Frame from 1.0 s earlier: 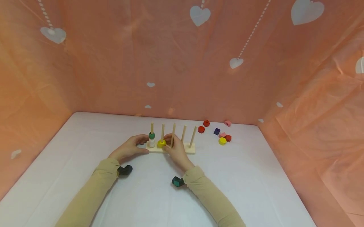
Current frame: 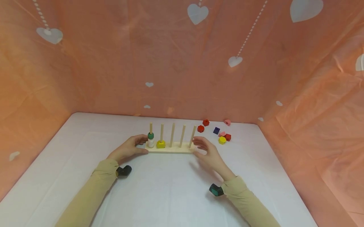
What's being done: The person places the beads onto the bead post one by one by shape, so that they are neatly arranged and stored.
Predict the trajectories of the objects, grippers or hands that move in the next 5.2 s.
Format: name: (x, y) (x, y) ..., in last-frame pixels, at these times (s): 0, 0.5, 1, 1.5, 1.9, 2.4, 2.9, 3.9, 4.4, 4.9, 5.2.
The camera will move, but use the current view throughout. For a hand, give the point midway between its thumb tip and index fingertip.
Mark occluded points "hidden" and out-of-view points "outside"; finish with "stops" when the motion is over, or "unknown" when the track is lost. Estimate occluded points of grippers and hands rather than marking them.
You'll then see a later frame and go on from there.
yellow hexagonal bead: (222, 140) (222, 140) (222, 140) (222, 139) (219, 140) (217, 139) (217, 139) (221, 125) (206, 112) (184, 111) (169, 114)
right hand: (192, 145) (221, 139) (224, 141) (219, 139) (215, 140) (213, 140) (214, 138) (219, 122) (205, 111) (182, 111) (167, 114)

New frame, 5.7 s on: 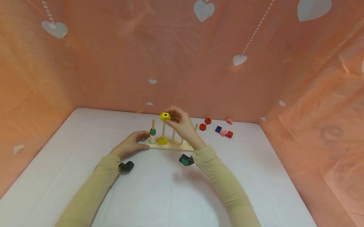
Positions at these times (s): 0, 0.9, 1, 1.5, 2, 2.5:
yellow hexagonal bead: (165, 117) (165, 120) (165, 120) (164, 128) (163, 136) (163, 136)
right hand: (162, 116) (163, 119) (163, 120) (162, 127) (161, 135) (164, 135)

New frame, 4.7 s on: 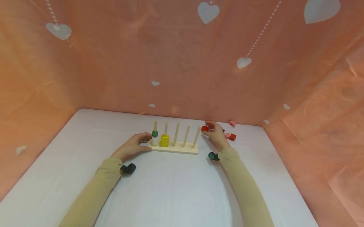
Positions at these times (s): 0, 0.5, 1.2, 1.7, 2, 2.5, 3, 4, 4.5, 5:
red hexagonal bead: (205, 129) (204, 130) (208, 133) (210, 132) (212, 130) (215, 117) (201, 109) (168, 118) (167, 120) (166, 123)
right hand: (201, 128) (200, 130) (202, 133) (204, 131) (208, 128) (211, 115) (197, 108) (165, 118) (163, 120) (164, 121)

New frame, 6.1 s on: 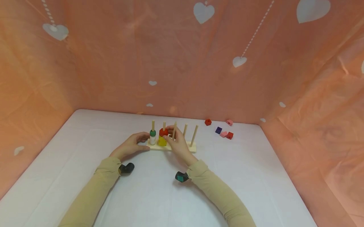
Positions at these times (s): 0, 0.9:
right hand: (162, 133) (170, 136)

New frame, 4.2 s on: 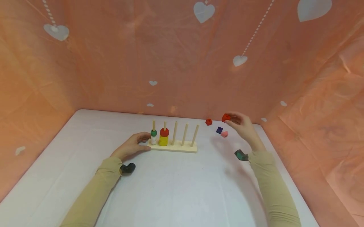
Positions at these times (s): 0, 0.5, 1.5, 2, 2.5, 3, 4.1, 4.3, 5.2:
red cube bead: (226, 117) (197, 113) (176, 120) (176, 124) (175, 132) (173, 141) stops
right hand: (223, 118) (195, 113) (173, 120) (172, 124) (173, 131) (171, 141) (192, 140) (204, 138) (220, 133)

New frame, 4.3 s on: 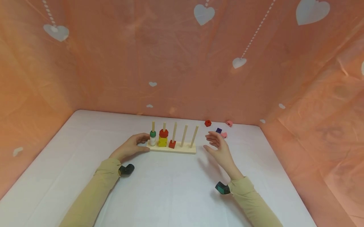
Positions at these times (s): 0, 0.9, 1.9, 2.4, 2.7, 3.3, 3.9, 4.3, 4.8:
dark blue cube bead: (219, 131) (219, 131) (216, 133) (216, 130) (212, 121) (183, 118) (176, 123) (175, 128) (174, 139)
right hand: (204, 139) (219, 134) (214, 132) (213, 130) (209, 121) (180, 118) (173, 123) (173, 127) (173, 136)

